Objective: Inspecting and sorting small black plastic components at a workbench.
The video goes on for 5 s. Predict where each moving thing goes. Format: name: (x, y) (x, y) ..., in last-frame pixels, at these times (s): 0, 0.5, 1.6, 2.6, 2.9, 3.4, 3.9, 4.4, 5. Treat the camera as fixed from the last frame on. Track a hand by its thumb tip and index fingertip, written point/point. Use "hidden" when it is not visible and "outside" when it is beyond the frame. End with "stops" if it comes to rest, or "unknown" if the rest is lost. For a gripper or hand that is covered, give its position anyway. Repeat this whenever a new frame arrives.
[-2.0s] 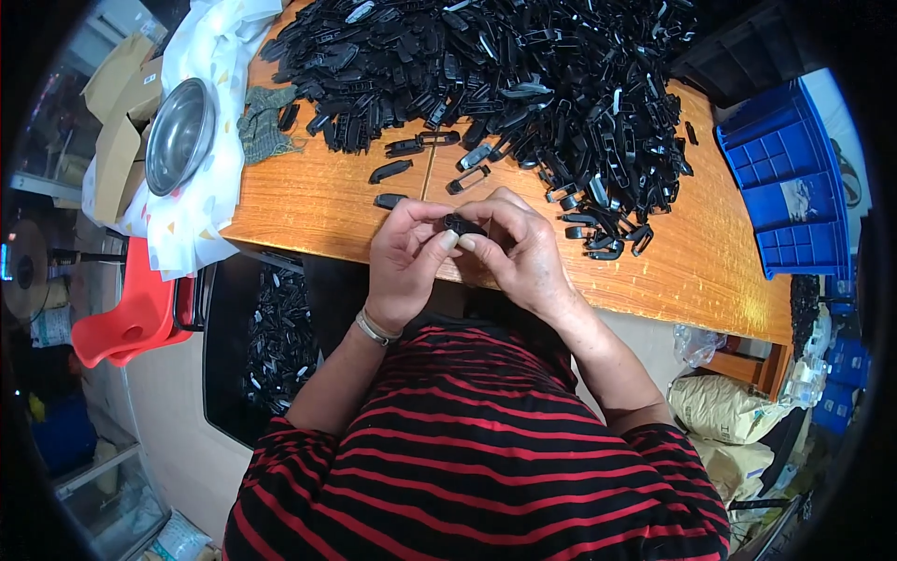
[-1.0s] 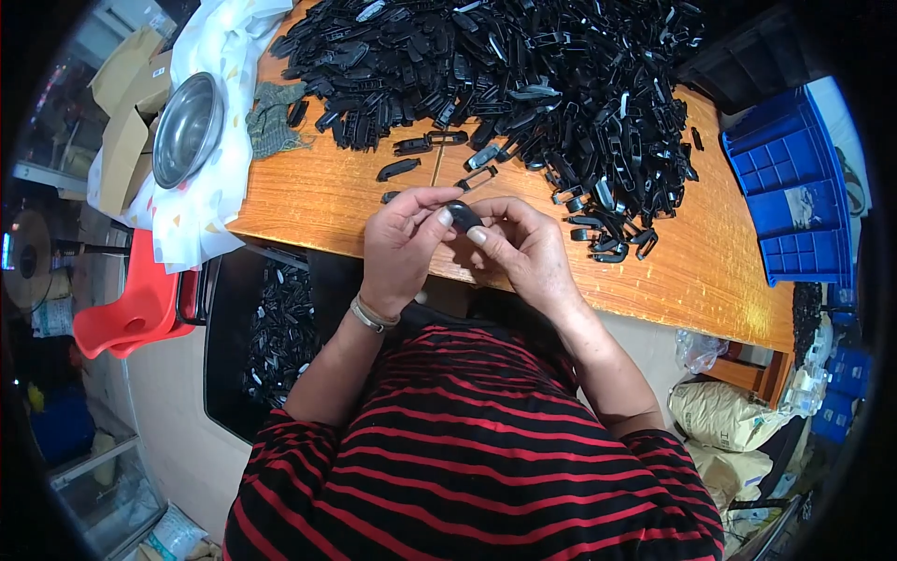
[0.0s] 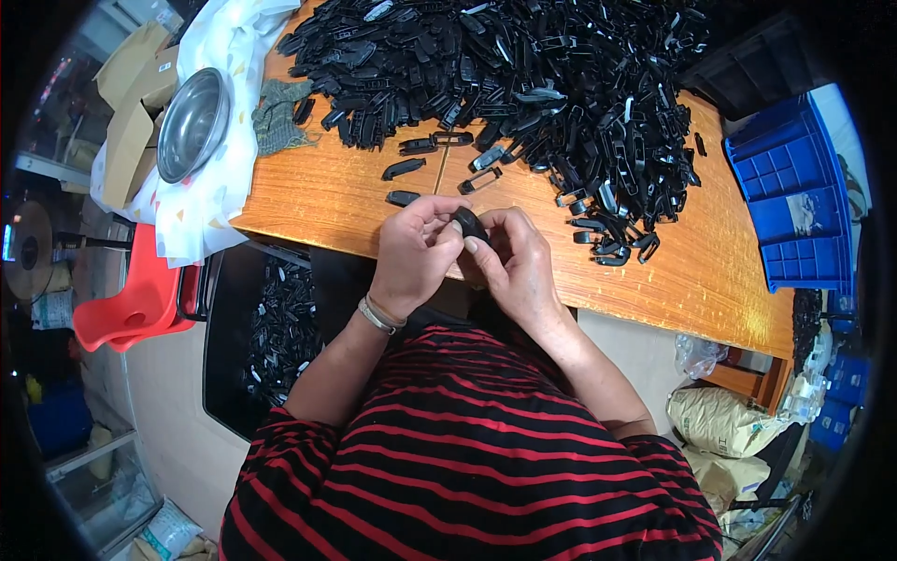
black plastic clip assembly: (469, 224) (478, 218) (475, 232) (491, 236) (487, 235) (465, 242) hidden hidden hidden
hollow black plastic clip frame: (479, 181) (479, 181) (479, 181) (479, 181) (479, 181) (479, 181) (479, 181) (489, 185) (485, 203)
left hand: (456, 229)/(466, 207) (463, 216)/(472, 194) (464, 235)/(475, 214) (470, 243)/(479, 219) (468, 245)/(475, 213) (454, 253)/(456, 227) (312, 287)/(309, 260) (408, 203)/(411, 187) (414, 200)/(414, 183)
right hand: (471, 241)/(485, 225) (478, 228)/(486, 215) (486, 234)/(470, 235) (484, 239)/(474, 228) (479, 239)/(468, 230) (483, 239)/(467, 240) (467, 219)/(463, 205) (494, 187)/(488, 163) (495, 216)/(500, 194)

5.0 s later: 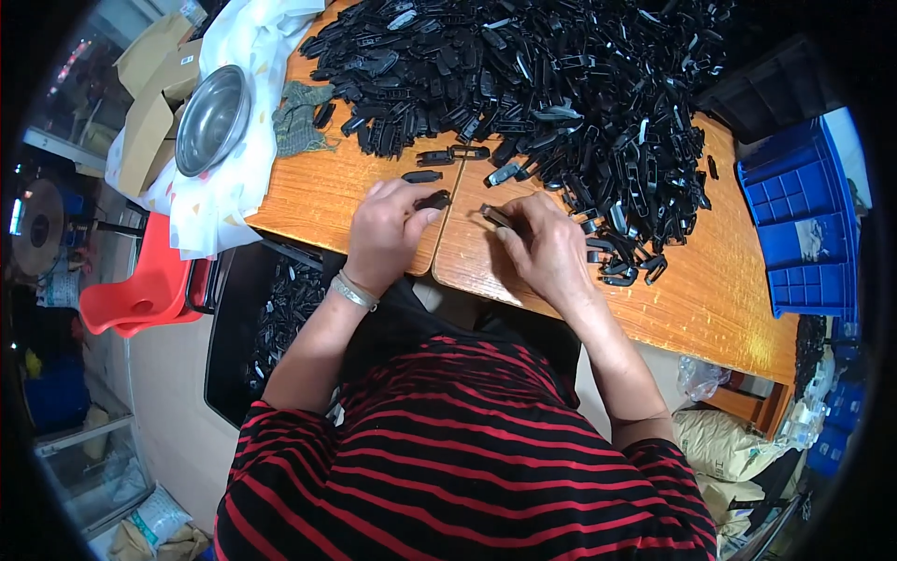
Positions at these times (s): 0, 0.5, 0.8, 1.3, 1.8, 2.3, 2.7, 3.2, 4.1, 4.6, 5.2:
solid black plastic clip insert: (433, 201) (459, 211) (454, 222) (432, 243) (408, 265) (447, 222) (388, 225) (401, 223) hidden hidden hidden
hollow black plastic clip frame: (498, 217) (475, 218) (467, 228) (436, 248) (405, 269) (452, 226) (394, 226) (406, 226) hidden hidden hidden
curved black plastic clip insert: (422, 177) (422, 177) (422, 177) (422, 177) (422, 177) (422, 177) (422, 177) (422, 177) (422, 177) (424, 177) (442, 199)
hollow black plastic clip frame: (597, 257) (597, 257) (597, 257) (597, 257) (597, 257) (597, 257) (597, 257) (597, 257) (599, 255) (504, 229) (506, 227)
left hand: (428, 211)/(428, 194) (456, 226)/(457, 200) (457, 234)/(460, 205) (442, 239)/(459, 248) (385, 240)/(409, 251) (416, 199)/(454, 205) (359, 179)/(371, 169) (386, 173)/(375, 135) (305, 248)/(301, 251) (417, 185)/(417, 164) (437, 181)/(431, 177)
right hand: (507, 230)/(512, 210) (473, 232)/(480, 215) (464, 244)/(472, 226) (430, 270)/(439, 234) (393, 283)/(395, 245) (447, 238)/(456, 206) (403, 237)/(407, 214) (401, 244)/(404, 214) (609, 267)/(612, 252) (538, 240)/(537, 229) (525, 237)/(527, 223)

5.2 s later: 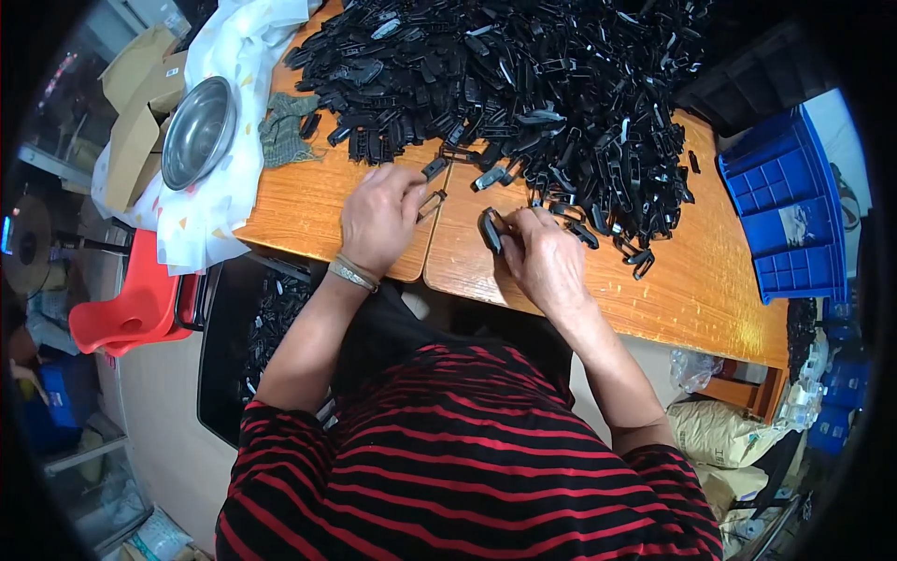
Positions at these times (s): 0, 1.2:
curved black plastic clip insert: (429, 205) (460, 201)
hollow black plastic clip frame: (493, 230) (477, 197)
left hand: (423, 188)/(417, 183) (472, 219)/(481, 188)
right hand: (512, 239)/(513, 225) (479, 215)/(492, 203)

